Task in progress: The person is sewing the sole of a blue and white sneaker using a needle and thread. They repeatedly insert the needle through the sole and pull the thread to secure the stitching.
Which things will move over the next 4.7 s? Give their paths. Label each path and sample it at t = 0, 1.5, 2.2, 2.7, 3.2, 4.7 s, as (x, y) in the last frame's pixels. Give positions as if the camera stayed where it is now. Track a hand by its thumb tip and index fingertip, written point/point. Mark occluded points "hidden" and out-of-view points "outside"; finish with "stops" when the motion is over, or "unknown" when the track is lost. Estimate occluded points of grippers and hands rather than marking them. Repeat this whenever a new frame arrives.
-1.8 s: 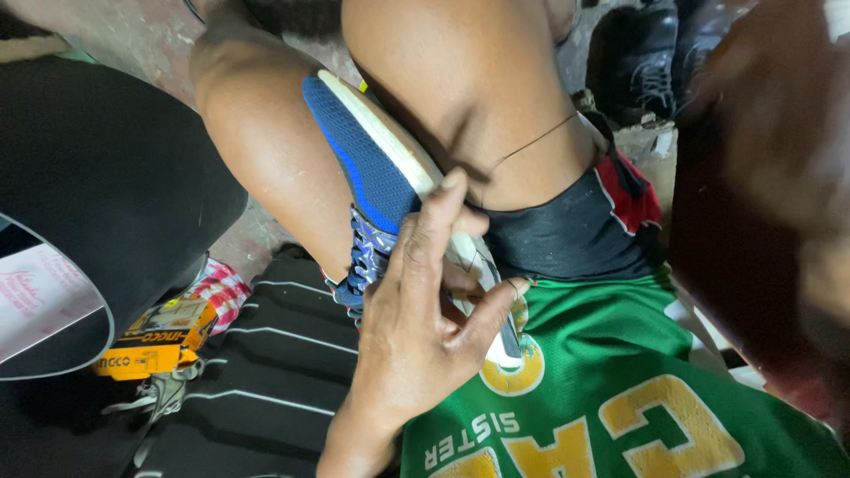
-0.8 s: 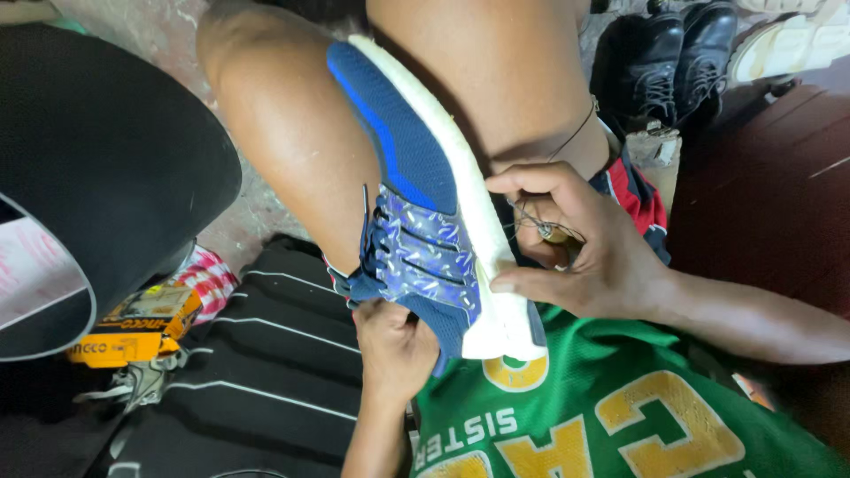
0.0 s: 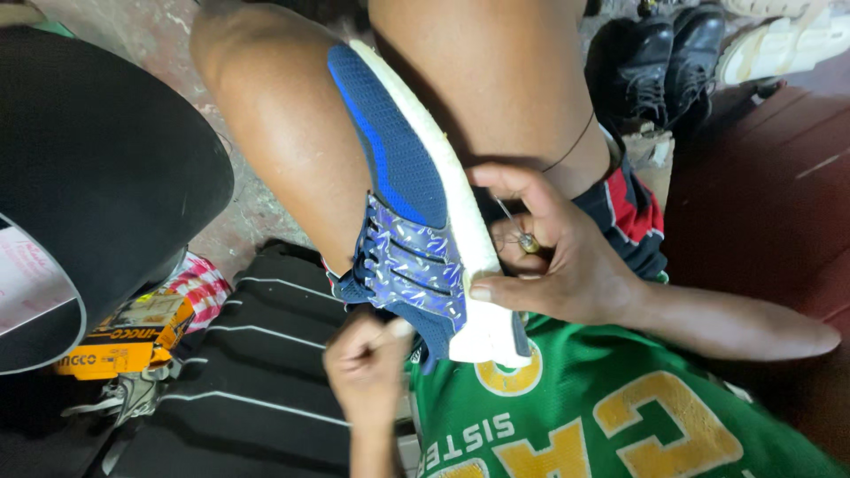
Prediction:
blue and white sneaker: (422, 215) (414, 220) (423, 225) (430, 232) (434, 213) (410, 230)
sewing awl needle: (522, 235) (540, 238) (575, 155) (555, 169) (552, 177) (464, 279)
black thread: (564, 154) (575, 149) (595, 122) (579, 138) (562, 125) (560, 165)
left hand: (396, 319)/(382, 348) (411, 300)/(412, 320) (429, 284)/(441, 285) (430, 299)/(438, 296) (487, 316)/(457, 285) (391, 326)/(397, 263)
right hand: (481, 287)/(476, 178) (536, 262)/(541, 246) (561, 201)/(561, 226) (523, 191)/(550, 219) (555, 185)/(521, 219) (504, 294)/(458, 269)

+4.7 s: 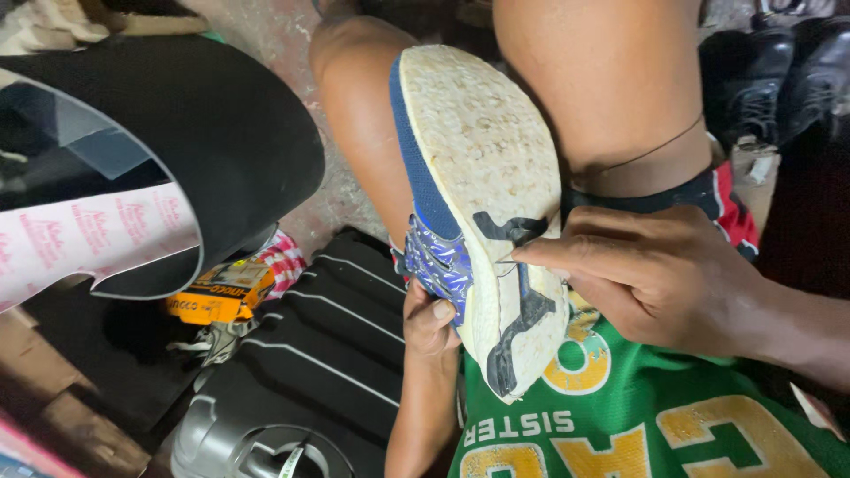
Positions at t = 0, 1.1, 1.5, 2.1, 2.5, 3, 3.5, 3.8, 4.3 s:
blue and white sneaker: (478, 219) (487, 193) (498, 191) (496, 188) (486, 190) (565, 179) (597, 168) (556, 172) (508, 189)
sewing awl needle: (529, 259) (544, 210) (558, 210) (537, 207) hidden hidden hidden hidden hidden
left hand: (450, 306)/(462, 250) (515, 280)/(508, 259) (522, 282)/(513, 259) (524, 275)/(511, 251) (512, 275)/(506, 267) (368, 301)/(382, 296) (520, 305)/(499, 245) (449, 316)/(448, 317) (476, 267)/(482, 294)
right hand: (567, 278)/(525, 249) (568, 209)/(546, 199) (591, 211)/(564, 203) (557, 202)/(542, 191) (542, 211)/(541, 201) (636, 187)/(636, 197) (682, 169)/(681, 180) (631, 201)/(623, 199) (593, 217)/(573, 214)

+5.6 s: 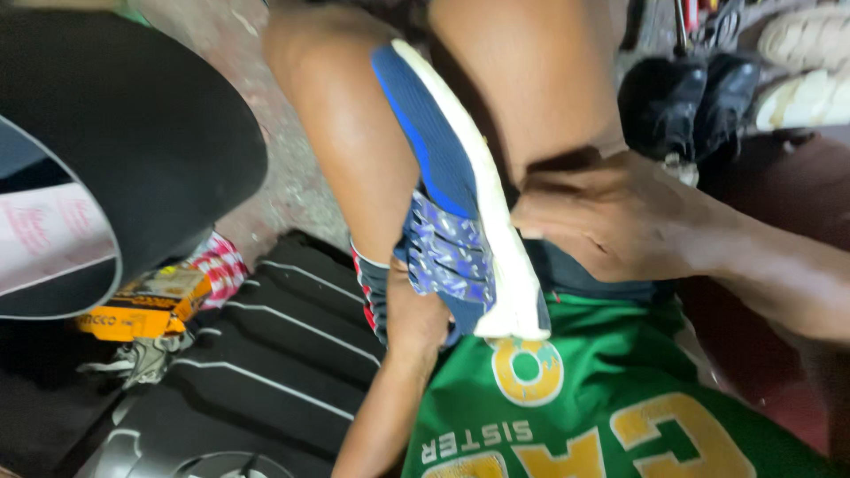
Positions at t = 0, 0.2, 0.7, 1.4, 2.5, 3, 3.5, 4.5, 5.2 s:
blue and white sneaker: (458, 206) (462, 209) (468, 210) (476, 192) (484, 192) (453, 194) (469, 182) (464, 186) (442, 218)
sewing awl needle: hidden hidden hidden (582, 199) hidden (542, 236) (622, 248) hidden (602, 232)
black thread: (567, 157) (565, 154) (571, 155) (571, 147) (595, 146) (578, 133) (637, 166) (602, 150) (605, 143)
left hand: (450, 256)/(453, 248) (452, 273)/(457, 276) (451, 268)/(455, 269) (456, 259)/(465, 276) (522, 241)/(530, 230) (446, 280)/(427, 252) (568, 280)/(572, 176) (575, 267)/(532, 162) (413, 325)/(410, 309)
right hand: (538, 233)/(522, 224) (541, 236)/(530, 219) (525, 244)/(564, 216) (568, 206)/(624, 179) (599, 274)/(589, 219) (526, 235)/(530, 220) (576, 300)/(584, 291) (682, 142)/(672, 121) (567, 275)/(549, 197)

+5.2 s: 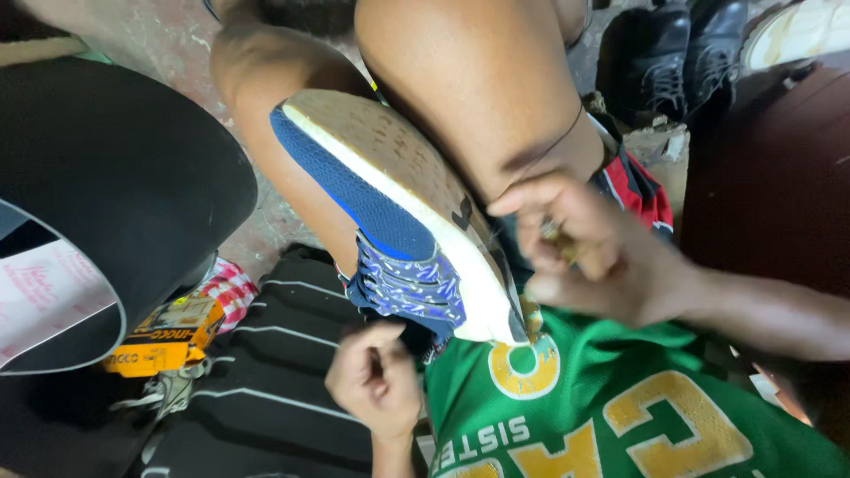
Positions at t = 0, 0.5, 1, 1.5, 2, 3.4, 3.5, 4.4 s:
blue and white sneaker: (409, 228) (425, 229) (416, 217) (431, 217) (459, 206) (436, 222) (436, 221) (453, 227)
sewing awl needle: (558, 239) (537, 233) (529, 235) (533, 227) hidden hidden (548, 212) (552, 154)
black thread: (551, 146) (560, 153) (555, 154) (574, 141) hidden (576, 129) (588, 124) (560, 105)
left hand: (392, 340)/(387, 325) (430, 309)/(439, 306) (400, 312)/(401, 302) (334, 333)/(344, 346) (409, 311)/(393, 291) (444, 282)/(432, 270) (444, 286)/(430, 269) (460, 274)/(460, 256)
right hand: (527, 286)/(500, 208) (490, 288)/(486, 205) (477, 288)/(478, 195) (485, 270)/(480, 185) (392, 236)/(382, 153) (530, 249)/(519, 208) (545, 231)/(545, 213) (515, 167)/(530, 191)

